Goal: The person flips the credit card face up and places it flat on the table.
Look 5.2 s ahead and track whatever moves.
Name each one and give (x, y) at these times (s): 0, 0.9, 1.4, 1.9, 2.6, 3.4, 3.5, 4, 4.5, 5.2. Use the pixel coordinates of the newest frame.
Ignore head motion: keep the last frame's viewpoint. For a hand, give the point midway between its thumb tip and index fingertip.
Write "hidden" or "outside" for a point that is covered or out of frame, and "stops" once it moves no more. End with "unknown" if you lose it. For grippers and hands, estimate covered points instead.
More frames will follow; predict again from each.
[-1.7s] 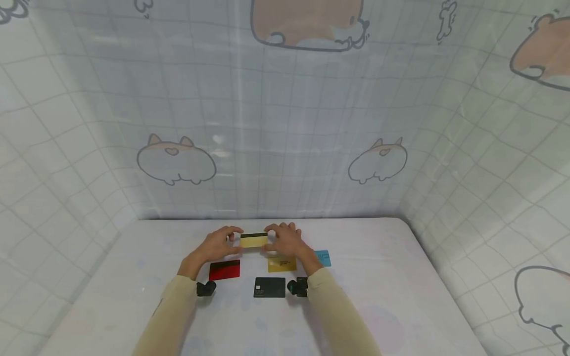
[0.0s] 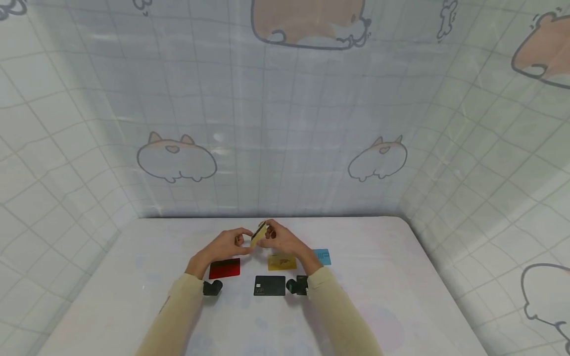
pale gold credit card: (259, 234) (257, 226) (255, 232) (255, 239) (251, 244) (252, 247) (252, 247) (253, 247) (251, 246) (252, 240)
left hand: (244, 245) (243, 236) (242, 234) (241, 240) (237, 246) (235, 247) (235, 247) (235, 248) (235, 248) (227, 248)
right hand: (250, 237) (250, 231) (248, 235) (247, 241) (249, 246) (251, 247) (251, 248) (251, 248) (250, 247) (234, 252)

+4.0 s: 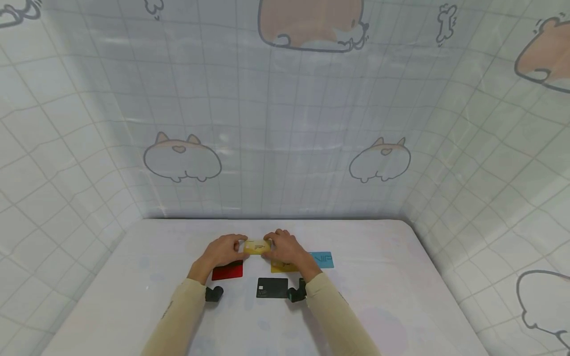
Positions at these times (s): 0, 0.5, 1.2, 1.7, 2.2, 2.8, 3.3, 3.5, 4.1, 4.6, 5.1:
left hand: (239, 250) (238, 249) (231, 249) (221, 262) (213, 268) stops
right hand: (254, 249) (254, 248) (237, 253) (229, 264) stops

